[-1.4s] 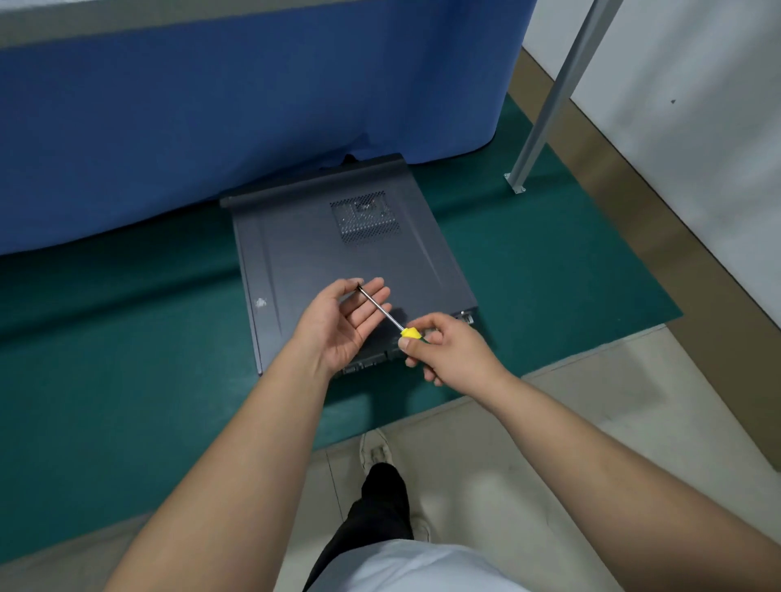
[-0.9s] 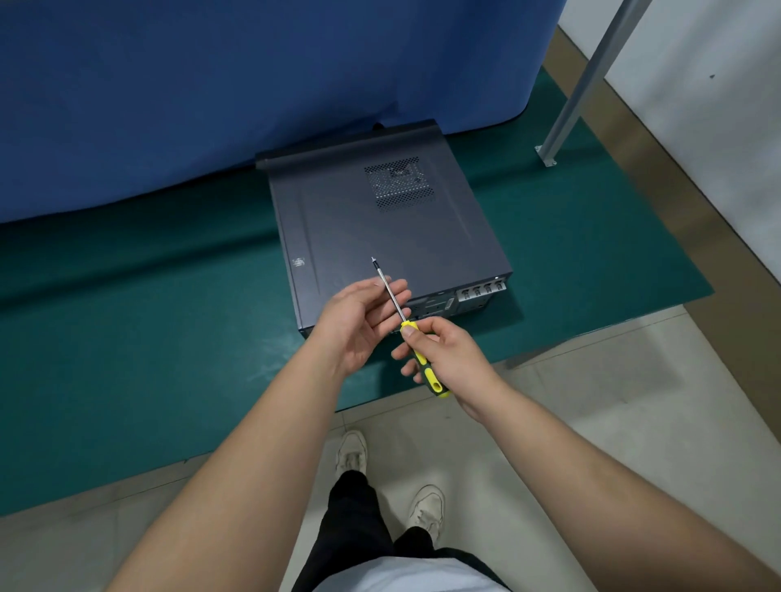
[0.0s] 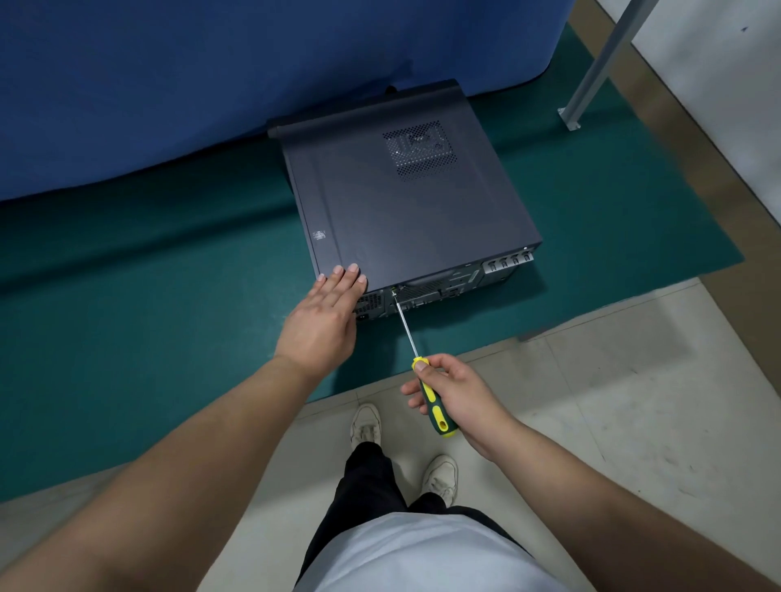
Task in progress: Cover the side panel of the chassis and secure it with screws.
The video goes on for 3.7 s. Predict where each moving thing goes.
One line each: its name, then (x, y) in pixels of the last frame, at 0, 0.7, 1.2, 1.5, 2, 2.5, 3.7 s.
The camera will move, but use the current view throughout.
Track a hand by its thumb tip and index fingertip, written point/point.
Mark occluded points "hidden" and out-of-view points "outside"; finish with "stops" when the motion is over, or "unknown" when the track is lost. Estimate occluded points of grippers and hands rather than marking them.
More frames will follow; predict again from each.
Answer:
left hand: (345, 312)/(356, 277) (348, 315)/(357, 278) (350, 314)/(357, 278) (351, 314)/(358, 277) (353, 315)/(357, 278) (366, 310)/(369, 285) (407, 312)/(390, 301)
right hand: (417, 364)/(413, 371) (412, 358)/(408, 363) (410, 356)/(408, 361) (405, 354)/(412, 366) (402, 356)/(410, 366) (406, 354)/(407, 368) (404, 361)/(410, 374)

